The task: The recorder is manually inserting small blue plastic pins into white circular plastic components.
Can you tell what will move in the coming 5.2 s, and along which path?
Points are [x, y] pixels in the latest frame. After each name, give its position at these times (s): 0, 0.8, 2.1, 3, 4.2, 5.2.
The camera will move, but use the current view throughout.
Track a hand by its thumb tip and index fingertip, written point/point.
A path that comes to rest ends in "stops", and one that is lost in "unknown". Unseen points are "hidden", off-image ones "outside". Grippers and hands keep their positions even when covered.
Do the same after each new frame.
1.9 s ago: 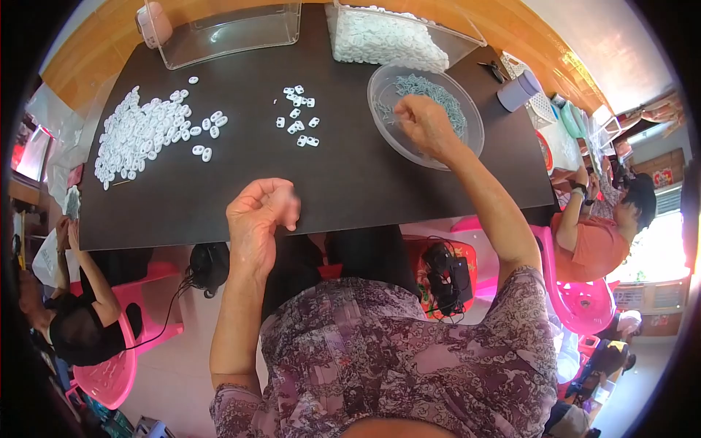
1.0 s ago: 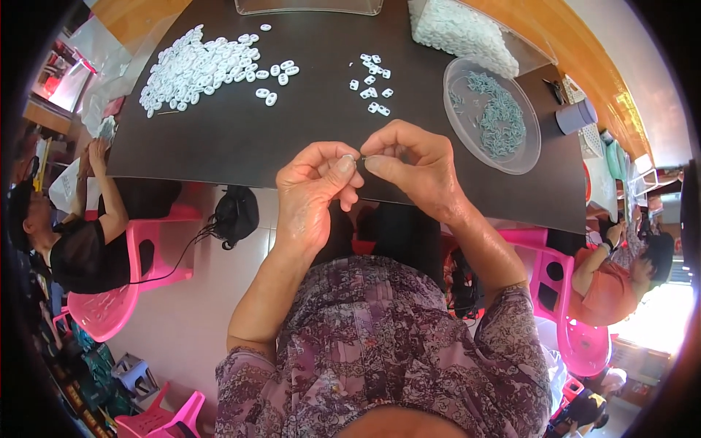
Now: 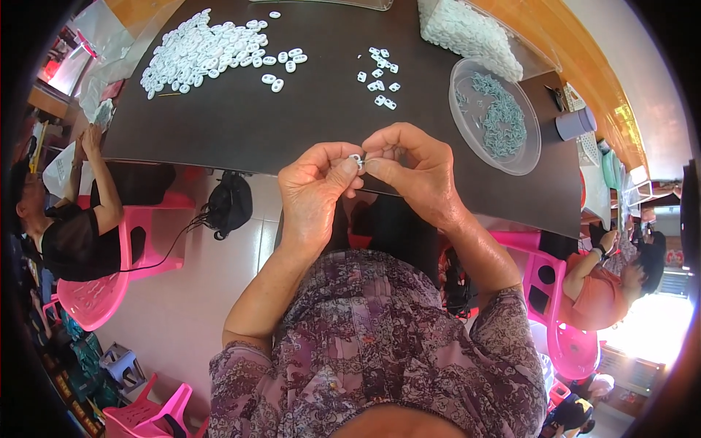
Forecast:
small white two-hole plastic insert: [356, 161] [348, 160] [282, 138] [318, 134] [333, 144] hidden
white oval plastic shell: [277, 85] [277, 85] [299, 95] [331, 132] [349, 141] [344, 142]
small blue pin: [363, 162] [354, 160] [289, 133] [324, 136] [341, 146] hidden
left hand: [355, 159]/[359, 150] [347, 161]/[349, 148] [279, 138]/[282, 129] [316, 134]/[319, 123] [331, 145]/[335, 137] [336, 150]/[336, 148]
right hand: [372, 165]/[369, 149] [365, 158]/[363, 151] [304, 98]/[299, 92] [343, 134]/[330, 132] [357, 143]/[352, 138] [354, 140]/[351, 133]

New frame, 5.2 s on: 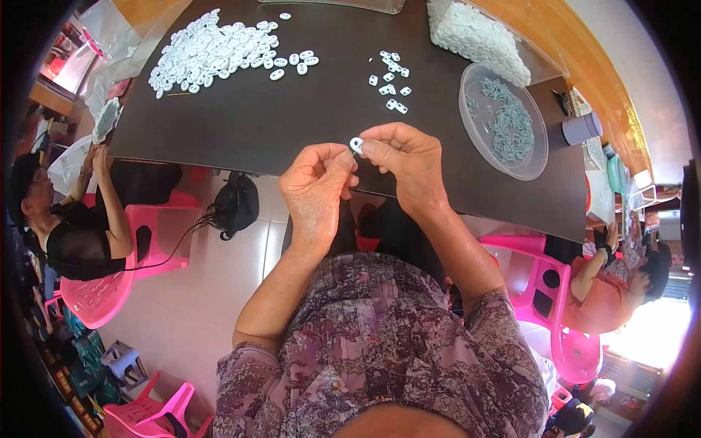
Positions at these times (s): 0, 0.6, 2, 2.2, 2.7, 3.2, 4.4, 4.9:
white oval plastic shell: [357, 146] [352, 149] [354, 156] [353, 156] [349, 153] [347, 153] [342, 158] [339, 161]
left hand: [348, 154]/[348, 151] [346, 153]/[346, 147] [344, 160]/[348, 147] [346, 161]/[350, 146] [338, 157]/[341, 140] [340, 161]/[342, 142] [332, 169]/[330, 148] [331, 169]/[328, 144]
right hand: [367, 144]/[364, 137] [362, 150]/[357, 144] [363, 169]/[364, 149] [362, 168]/[363, 151] [359, 165]/[359, 143] [356, 165]/[357, 142] [346, 166]/[349, 145] [338, 178]/[346, 145]

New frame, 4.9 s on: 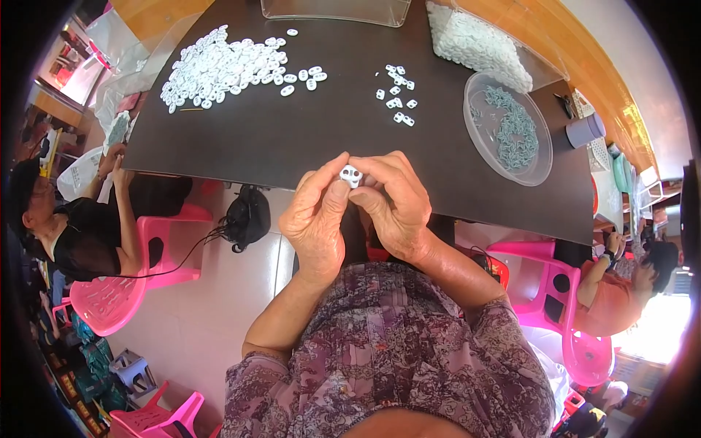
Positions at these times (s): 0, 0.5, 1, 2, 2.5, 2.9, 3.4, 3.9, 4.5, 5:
white oval plastic shell: [350, 174] [353, 174] [357, 172] [350, 158] [460, 92] [526, 9] hidden hidden hidden hidden
small white two-hole plastic insert: [380, 94] [380, 94] [380, 94] [380, 94] [380, 94] [380, 94] hidden hidden [390, 151] [387, 168]
small blue pin: hidden hidden hidden hidden hidden hidden hidden hidden [454, 137] [397, 169]
left hand: [343, 182]/[339, 158] [347, 185]/[343, 159] [349, 183]/[346, 158] [341, 162]/[343, 150] [364, 141]/[361, 118] [368, 100]/[373, 91] [360, 91]/[365, 91] [345, 116]/[348, 114] [390, 149]/[392, 145] [388, 165]/[390, 163]
right hand: [350, 190]/[357, 159] [352, 189]/[361, 162] [359, 183]/[363, 159] [344, 163]/[359, 145] [466, 100]/[472, 92] [523, 6]/[526, 6] [502, 112]/[502, 104] [481, 133]/[484, 134] [461, 143]/[461, 135] [405, 171]/[403, 163]

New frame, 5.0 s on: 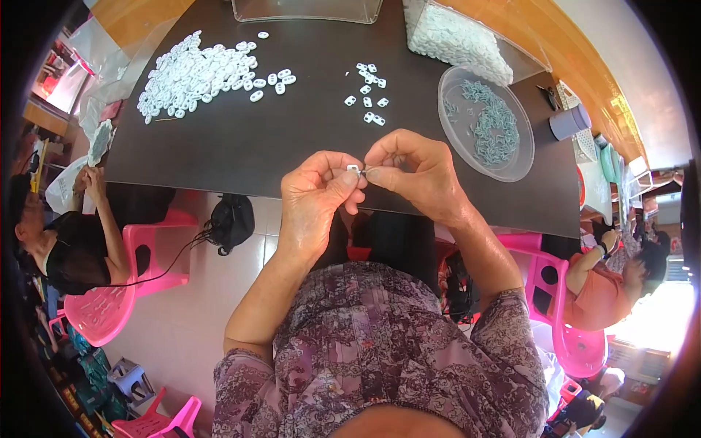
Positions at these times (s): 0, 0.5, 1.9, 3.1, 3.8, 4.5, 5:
small white two-hole plastic insert: [354, 171] [352, 176] [314, 160] [282, 149] [287, 150] [303, 155] [303, 158]
white oval plastic shell: [279, 88] [279, 88] [279, 88] [288, 100] [305, 130] [314, 141] [311, 145]
small blue pin: [365, 171] [359, 177] [319, 161] [288, 144] [295, 146] [309, 151] [310, 155]
left hand: [355, 167]/[358, 166] [353, 178]/[355, 173] [313, 164]/[318, 156] [278, 151]/[282, 143] [282, 151]/[287, 143] [300, 154]/[301, 150] [300, 158]/[301, 154]
right hand: [373, 173]/[372, 164] [365, 180]/[364, 170] [329, 157]/[327, 153] [297, 102]/[305, 96] [316, 130]/[308, 122] [324, 143]/[321, 133] [321, 144]/[318, 134]

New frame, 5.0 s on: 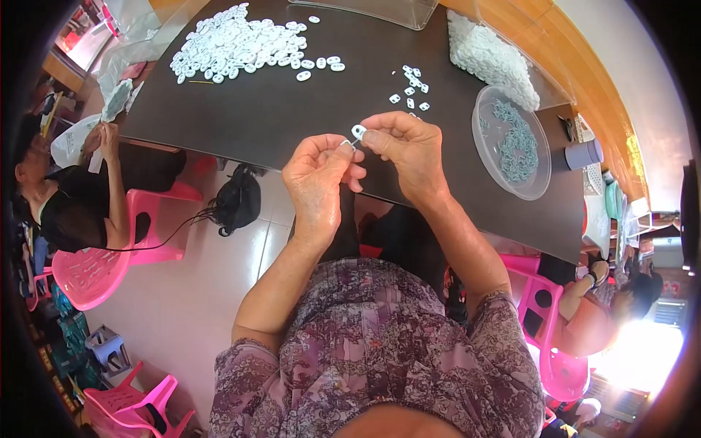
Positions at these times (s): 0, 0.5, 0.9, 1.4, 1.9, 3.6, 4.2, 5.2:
small white two-hole plastic insert: [346, 145] [343, 145] [347, 146] [348, 147] [349, 149] [354, 165] [365, 173] hidden
white oval plastic shell: [359, 132] [356, 135] [351, 140] [349, 144] [346, 139] [355, 156] [370, 166] [472, 109]
left hand: [345, 143]/[345, 140] [343, 144]/[342, 142] [345, 145]/[345, 141] [341, 149]/[342, 134] [337, 145]/[338, 130] [340, 159]/[344, 145] [350, 173]/[358, 156] [379, 115]/[383, 101]
right hand: [367, 134]/[365, 123] [367, 137]/[364, 128] [364, 143]/[359, 136] [362, 151]/[358, 140] [359, 155]/[355, 132] [354, 171]/[358, 147] [360, 171]/[375, 156] [468, 115]/[470, 104]

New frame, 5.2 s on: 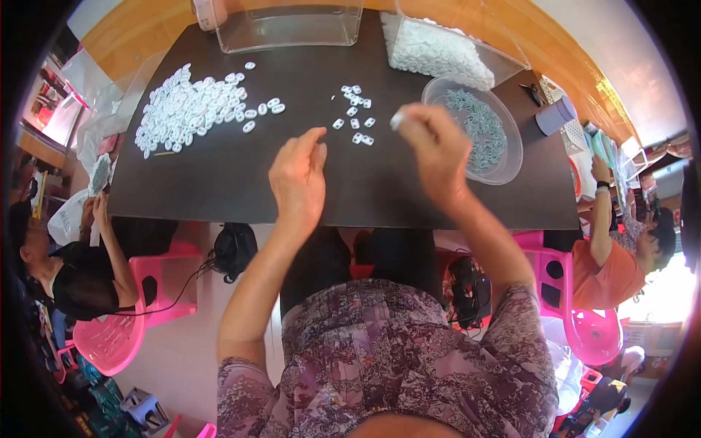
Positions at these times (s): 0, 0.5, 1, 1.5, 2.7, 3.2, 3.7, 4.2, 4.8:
small white two-hole plastic insert: [338, 124] hidden hidden hidden [342, 179] [327, 194] [320, 198] [313, 198] [302, 196]
small blue pin: hidden hidden hidden hidden [392, 156] [335, 193] [330, 195] [321, 197] [309, 194]
left hand: [321, 149]/[320, 134] [325, 130]/[331, 124] [338, 131]/[341, 122] [334, 137]/[329, 134] [342, 179]/[342, 176] [328, 191]/[330, 188] [326, 199]/[327, 195] [316, 202]/[317, 193] [305, 198]/[306, 191]
right hand: [405, 122]/[404, 110] [452, 24]/[453, 18] [444, 62]/[443, 54] [457, 128]/[454, 120] [402, 159]/[403, 154] [346, 193]/[339, 186] [337, 198]/[334, 188] [329, 195]/[326, 190] [319, 190]/[316, 187]

